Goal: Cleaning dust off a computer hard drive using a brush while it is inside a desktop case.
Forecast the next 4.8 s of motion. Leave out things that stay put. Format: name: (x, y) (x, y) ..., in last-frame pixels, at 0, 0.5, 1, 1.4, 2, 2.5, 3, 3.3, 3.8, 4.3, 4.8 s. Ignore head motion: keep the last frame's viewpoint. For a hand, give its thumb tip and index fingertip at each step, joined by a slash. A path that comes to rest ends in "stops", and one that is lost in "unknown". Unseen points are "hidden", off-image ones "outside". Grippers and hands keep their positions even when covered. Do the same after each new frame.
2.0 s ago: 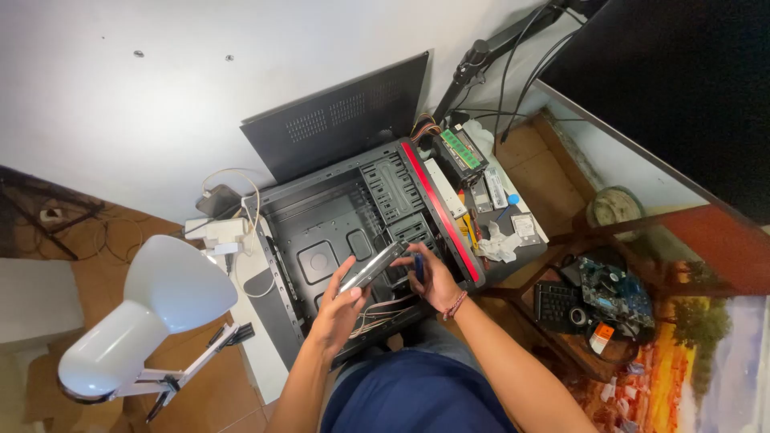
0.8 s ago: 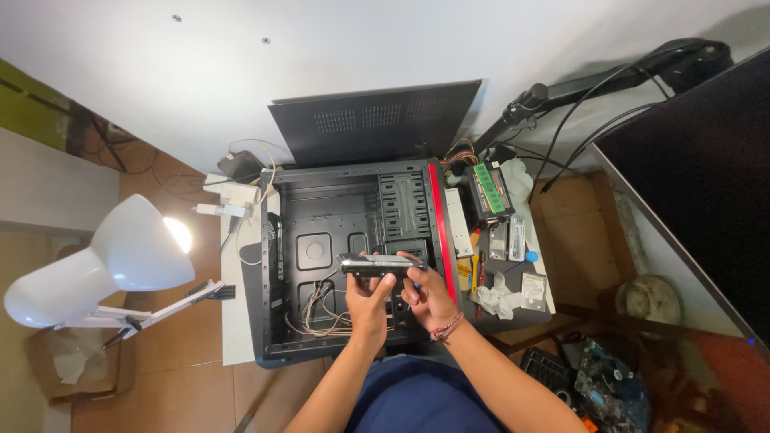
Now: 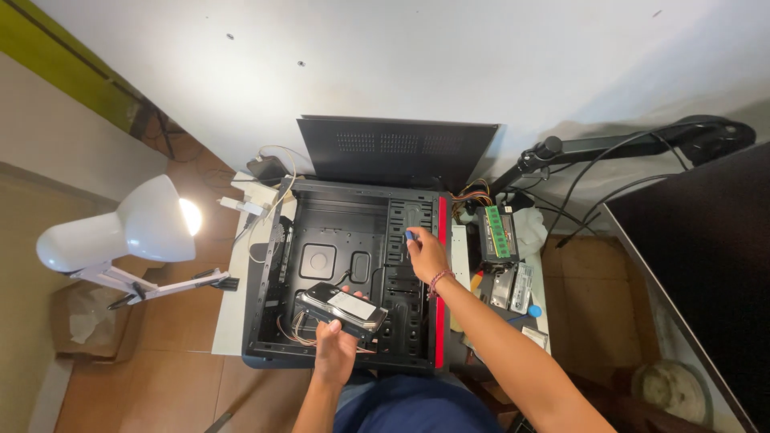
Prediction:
silver and black hard drive: (343, 309) (320, 325) (336, 317) (343, 307) (357, 296) (360, 292) (367, 298) (377, 294) (385, 301) (377, 307) (375, 301)
wide wooden paintbrush with red tip: (473, 286) (473, 286) (473, 286) (473, 286) (473, 286) (473, 286) (473, 286) (473, 286) (473, 286) (473, 286) (488, 300)
left hand: (337, 322)/(344, 289) (308, 345)/(326, 294) (313, 332)/(345, 283) (337, 321)/(347, 278) (340, 278)/(365, 277) (339, 273)/(370, 285) (341, 275)/(379, 285) (346, 275)/(389, 278) (351, 287)/(396, 281) (341, 297)/(387, 283) (340, 286)/(370, 263)
right hand: (408, 241)/(409, 230) (396, 229)/(405, 219) (365, 283)/(362, 271) (339, 335)/(347, 289) (334, 318)/(379, 282) (365, 303)/(395, 283) (507, 299)/(505, 299) (485, 304)/(486, 310) (469, 318)/(482, 316) (464, 293)/(474, 290) (489, 294)/(499, 293)

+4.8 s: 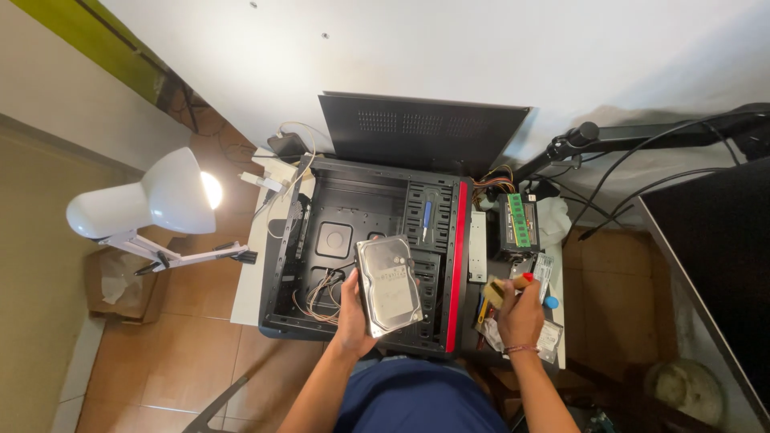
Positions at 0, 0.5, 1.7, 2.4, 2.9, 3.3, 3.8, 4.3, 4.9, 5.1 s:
silver and black hard drive: (389, 284) (370, 290) (314, 264) (311, 275) (309, 270) (311, 274) (327, 274) (356, 285) (372, 294) (378, 286)
wide wooden paintbrush with red tip: (505, 289) (440, 243) (324, 240) (307, 256) (281, 276) (304, 282) (366, 283) (421, 289) (438, 294) (399, 331)
left hand: (354, 266)/(385, 244) (337, 266)/(382, 268) (282, 236)/(327, 241) (285, 243)/(327, 255) (283, 242)/(324, 256) (284, 244)/(328, 258) (294, 250)/(341, 253) (319, 266)/(366, 264) (333, 281)/(377, 272) (339, 284)/(390, 276)
right hand: (507, 283)/(518, 283) (436, 247)/(461, 229) (311, 241)/(318, 235) (286, 255)/(295, 244) (262, 277)/(266, 265) (287, 280)/(290, 271) (356, 282)/(357, 276) (415, 292)/(409, 282) (438, 300)/(426, 289) (402, 342)/(384, 329)

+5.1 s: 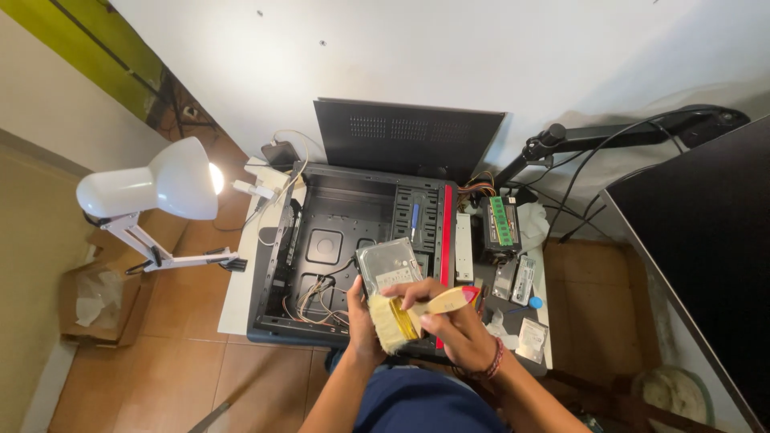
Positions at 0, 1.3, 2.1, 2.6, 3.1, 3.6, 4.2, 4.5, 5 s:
silver and black hard drive: (392, 279) (359, 244) (343, 226) (354, 237) (361, 253) (376, 264) (387, 273) (399, 274) (407, 275)
wide wooden paintbrush with red tip: (421, 313) (440, 257) (360, 243) (386, 224) (397, 217) (400, 223) (467, 221) (453, 244) (484, 239)
left hand: (355, 277)/(403, 270) (328, 227)/(374, 221) (314, 211)/(360, 215) (322, 214)/(365, 219) (328, 230)/(370, 238) (342, 242)/(384, 249) (354, 251)/(405, 256) (364, 257)/(404, 256) (370, 260)/(410, 258)
right hand: (427, 319)/(409, 308) (443, 259)/(433, 247) (364, 247)/(352, 232) (390, 229)/(386, 215) (402, 221)/(401, 209) (408, 223)/(405, 213) (472, 223)/(474, 212) (461, 243)/(458, 233) (492, 238)/(488, 228)

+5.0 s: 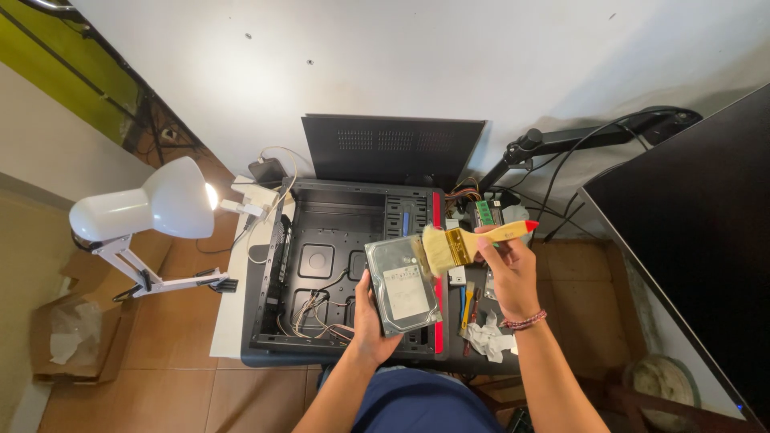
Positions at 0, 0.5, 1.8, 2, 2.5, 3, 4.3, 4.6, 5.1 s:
silver and black hard drive: (403, 284) (402, 283) (349, 251) (341, 252) (337, 253) (357, 258) (426, 283) (434, 291) (433, 288)
wide wooden paintbrush with red tip: (474, 243) (425, 262) (389, 278) (424, 268) (391, 269) (391, 251) (522, 266) (500, 293) (464, 291)
left hand: (365, 272)/(404, 267) (367, 267)/(406, 262) (317, 237)/(369, 233) (310, 235)/(354, 230) (305, 236)/(355, 234) (323, 241)/(372, 243) (395, 268)/(434, 260) (402, 275)/(439, 264) (402, 273)/(435, 262)
right hand: (482, 242)/(477, 232) (431, 263)/(428, 250) (395, 279)/(392, 269) (430, 264)/(429, 257) (397, 264)/(395, 258) (399, 248)/(396, 242) (527, 262)/(529, 259) (503, 289)/(507, 289) (477, 286)/(477, 277)

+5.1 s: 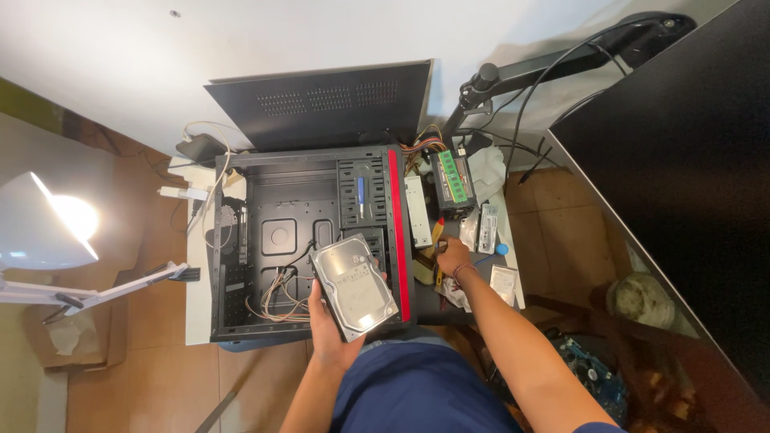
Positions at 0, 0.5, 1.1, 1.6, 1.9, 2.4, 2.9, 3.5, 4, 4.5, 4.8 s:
silver and black hard drive: (355, 286) (336, 290) (328, 269) (294, 259) (261, 255) (206, 270) (194, 286) (212, 300) (234, 293) (205, 307) (213, 307)
small yellow plastic brush: (439, 277) (439, 277) (417, 263) (392, 248) (298, 226) (211, 240) (193, 241) (194, 240) (214, 234) (189, 257) (186, 263)
left hand: (315, 278)/(357, 255) (299, 284)/(341, 265) (300, 270)/(326, 252) (285, 271)/(272, 227) (258, 286)/(238, 225) (220, 309)/(173, 226) (154, 360)/(123, 223) (130, 396)/(126, 239) (143, 379)/(178, 254) (211, 375)/(202, 254) (234, 359)/(224, 261)
right hand: (438, 250)/(438, 239) (431, 253)/(442, 251) (436, 255)/(447, 255) (394, 239)/(388, 234) (299, 272)/(310, 216) (187, 314)/(236, 219) (194, 306)/(229, 220) (235, 320)/(235, 221) (258, 306)/(250, 215) (190, 364)/(222, 235) (196, 370)/(218, 236)

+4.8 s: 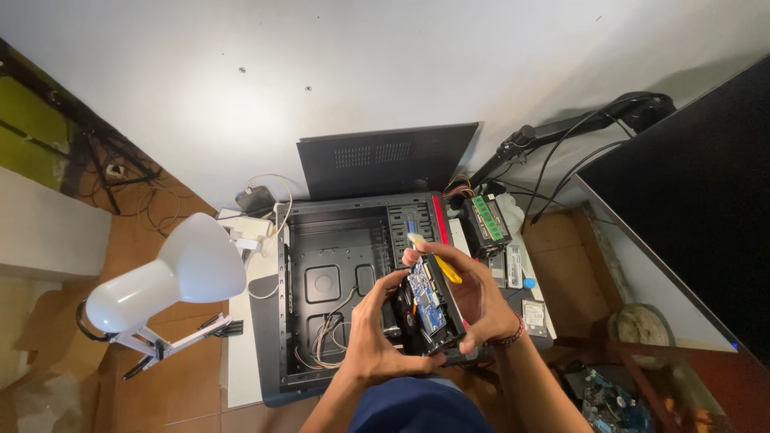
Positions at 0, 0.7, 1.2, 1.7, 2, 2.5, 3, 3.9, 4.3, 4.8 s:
silver and black hard drive: (425, 307) (434, 305) (430, 302) (428, 303) (424, 309) (407, 314) (394, 316) (390, 311) (397, 313) (420, 310)
small yellow plastic brush: (438, 260) (490, 232) (469, 222) (481, 220) (470, 231) (453, 247) (439, 254) (442, 254) (453, 254) (459, 255)
left hand: (439, 355)/(406, 272) (445, 347)/(418, 270) (443, 344)/(414, 267) (430, 350)/(415, 273) (423, 353)/(409, 277) (401, 358)/(396, 281) (386, 358)/(387, 284) (389, 353)/(378, 281) (399, 355)/(385, 285) (426, 352)/(401, 282)
right hand: (464, 348)/(421, 245) (488, 235)/(472, 233) (465, 225)/(451, 222) (472, 231)/(473, 215) (458, 242)/(459, 225) (442, 255)/(441, 247) (427, 263)/(429, 253) (432, 262)/(428, 258) (440, 264)/(434, 256) (449, 264)/(441, 258)

